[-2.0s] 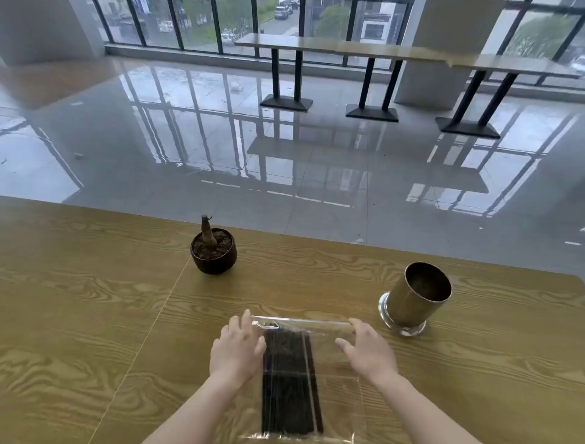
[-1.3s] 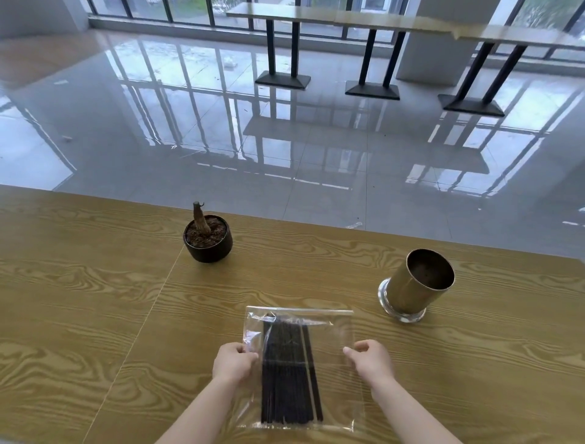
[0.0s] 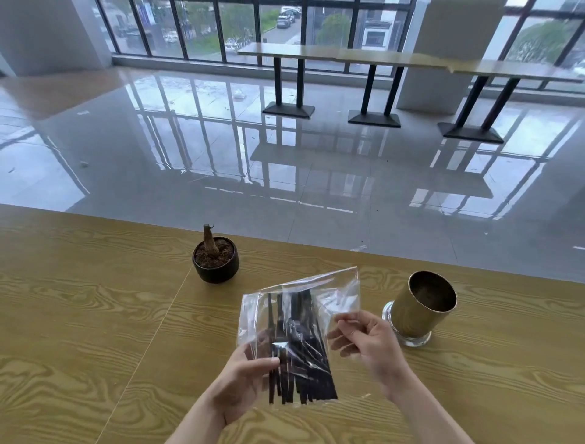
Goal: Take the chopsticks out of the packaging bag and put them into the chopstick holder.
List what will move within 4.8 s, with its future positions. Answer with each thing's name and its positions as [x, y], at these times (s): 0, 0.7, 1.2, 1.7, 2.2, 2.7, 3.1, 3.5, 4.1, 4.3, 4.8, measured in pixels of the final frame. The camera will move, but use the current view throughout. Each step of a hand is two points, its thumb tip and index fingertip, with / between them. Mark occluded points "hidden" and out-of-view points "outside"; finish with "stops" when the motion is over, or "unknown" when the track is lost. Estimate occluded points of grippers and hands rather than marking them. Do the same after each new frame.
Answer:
clear plastic bag: [300, 341] [303, 301] [297, 299] [318, 301] [328, 306] [329, 302] [325, 294] [306, 286] [325, 286] [318, 288] [325, 295]
large bundle of black chopsticks: [298, 348] [291, 330] [285, 316] [301, 315] [309, 317] [310, 312] [306, 310] [286, 302] [289, 309] [280, 315] [273, 322]
left hand: [285, 370]/[283, 333] [292, 331]/[294, 309] [298, 325]/[292, 299] [317, 322]/[308, 285] [316, 323]/[310, 289] [316, 323]/[311, 288] [319, 311]/[308, 287] [307, 305]/[295, 291] [302, 322]/[291, 301] [293, 331]/[285, 305] [284, 340]/[281, 312]
right hand: [342, 325]/[333, 320] [342, 271]/[338, 263] [361, 272]/[374, 232] [268, 312]/[273, 298] [285, 272]/[290, 276] [312, 284]/[311, 283] [315, 248]/[311, 248] [325, 316]/[333, 274] [386, 202]/[384, 204] [400, 190]/[397, 194] [375, 205]/[377, 209]

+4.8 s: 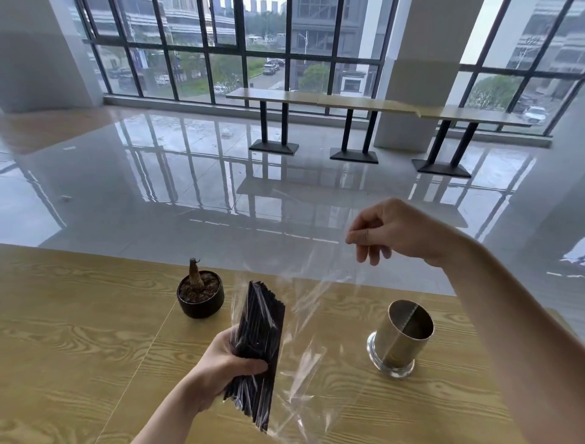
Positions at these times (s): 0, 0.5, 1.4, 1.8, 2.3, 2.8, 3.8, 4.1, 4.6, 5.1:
clear plastic bag: [306, 325] [326, 316] [337, 336] [328, 333] [328, 333] [332, 321] [315, 283] [323, 280] [260, 248] [292, 247]
large bundle of black chopsticks: [257, 355] [290, 353] [308, 374] [310, 352] [308, 352] [310, 345] [291, 331] [290, 330] [277, 296] [311, 293]
left hand: [268, 374]/[266, 345] [279, 349]/[266, 322] [322, 308]/[310, 282] [297, 307]/[301, 280] [296, 292]/[292, 264] [271, 321]/[274, 321] [301, 345]/[294, 301] [303, 341]/[295, 312] [284, 295]/[280, 290] [303, 290]/[309, 279]
right hand: [349, 240]/[351, 244] [321, 245]/[328, 250] [323, 253]/[329, 261] [318, 250]/[325, 260] [320, 248]/[326, 256] [341, 235]/[346, 245] [308, 188]/[315, 197] [311, 183]/[317, 187] [418, 218]/[388, 226] [390, 277]/[378, 270]

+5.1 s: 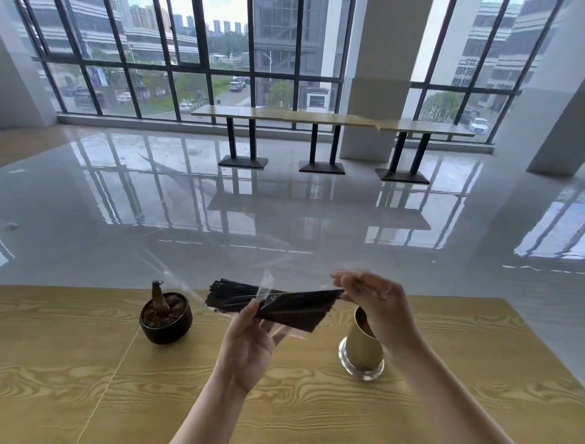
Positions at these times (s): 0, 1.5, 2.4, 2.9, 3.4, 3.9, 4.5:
clear plastic bag: [251, 261] [382, 304] [505, 325] [483, 301] [455, 288] [452, 303] [439, 288]
large bundle of black chopsticks: [272, 305] [374, 337] [503, 382] [485, 359] [469, 342] [437, 335] [416, 324]
left hand: [264, 302]/[272, 291] [365, 305]/[368, 306] [475, 351]/[484, 356] [462, 335]/[475, 339] [451, 321]/[475, 329] [439, 315]/[455, 319] [420, 306]/[444, 315]
right hand: [344, 282]/[335, 276] [448, 322]/[443, 314] [563, 334]/[557, 331] [521, 296]/[518, 293] [493, 269]/[490, 270] [510, 287]/[512, 277] [516, 308]/[508, 308]

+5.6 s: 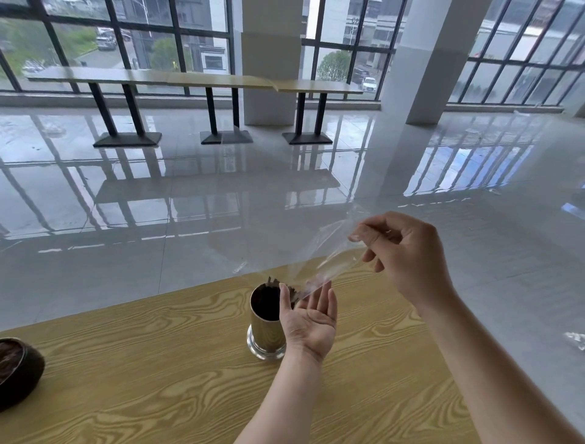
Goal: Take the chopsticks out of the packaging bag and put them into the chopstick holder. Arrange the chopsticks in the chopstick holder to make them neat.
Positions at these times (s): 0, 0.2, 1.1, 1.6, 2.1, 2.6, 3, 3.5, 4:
clear plastic bag: [297, 247] [305, 243] [317, 227] [345, 214] [291, 229] [156, 294] [118, 381] [128, 431] [124, 431]
left hand: [287, 279]/[317, 285] [282, 282]/[312, 287] [299, 275]/[321, 281] [323, 256]/[325, 253] [251, 255]/[246, 245] [108, 332]/[100, 325] outside/[64, 438] outside outside
right hand: [357, 227]/[354, 232] [366, 222]/[361, 227] [398, 200]/[390, 205] [455, 198]/[444, 204] [382, 242]/[390, 248] [262, 289]/[269, 294] [213, 371]/[220, 377] [213, 420]/[215, 401] [209, 430]/[206, 406]

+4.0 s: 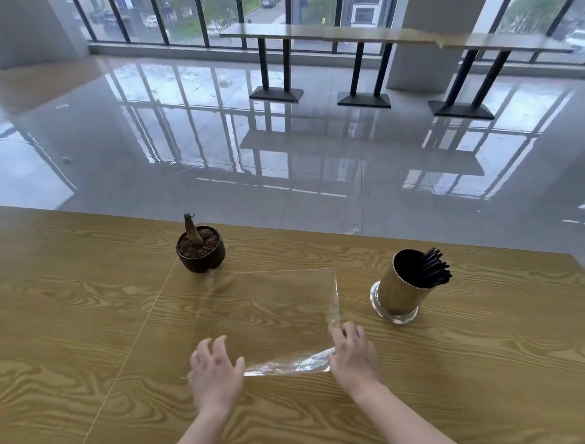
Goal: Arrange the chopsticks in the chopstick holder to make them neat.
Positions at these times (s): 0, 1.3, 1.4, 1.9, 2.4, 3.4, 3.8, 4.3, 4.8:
clear plastic bag: [267, 320] [257, 308] stops
large bundle of black chopsticks: [428, 270] [428, 270] [428, 270] [425, 258] [417, 252] stops
left hand: [241, 357]/[221, 338] [416, 259]/[406, 237] [409, 259]/[403, 239] [413, 255]/[424, 250] [407, 247]/[406, 240] [410, 249]/[405, 258] [402, 257]/[392, 241] [406, 236]/[400, 226] [400, 236]/[404, 237]
right hand: [332, 350]/[332, 331] [424, 278]/[454, 260] [423, 275]/[452, 258] [421, 254]/[429, 249] [409, 246]/[415, 246] [413, 247]/[417, 251] [416, 254]/[421, 240] [424, 251]/[422, 239] [421, 246]/[419, 236]

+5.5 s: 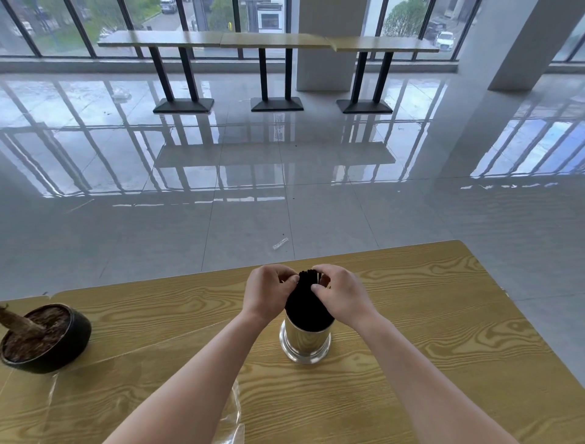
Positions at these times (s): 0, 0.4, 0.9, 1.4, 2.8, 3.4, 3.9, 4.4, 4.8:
large bundle of black chopsticks: [307, 295] [308, 294] [308, 295] [307, 297] [306, 317] stops
small bunch of black chopsticks: hidden hidden hidden hidden [302, 277] [283, 262] [274, 248] [282, 272] [322, 269]
left hand: [295, 277]/[299, 280] [301, 275]/[303, 276] [296, 270]/[297, 266] [293, 268]/[293, 264] [292, 248]/[296, 246] [261, 232]/[263, 225] [229, 220]/[229, 212] [223, 292]/[227, 291] [288, 285]/[279, 262]
right hand: [313, 283]/[314, 264] [317, 283]/[313, 263] [319, 276]/[315, 269] [318, 275]/[319, 276] [319, 277]/[313, 267] [337, 282]/[329, 273] [300, 296]/[279, 302] [286, 245]/[278, 255] [303, 252]/[308, 271]

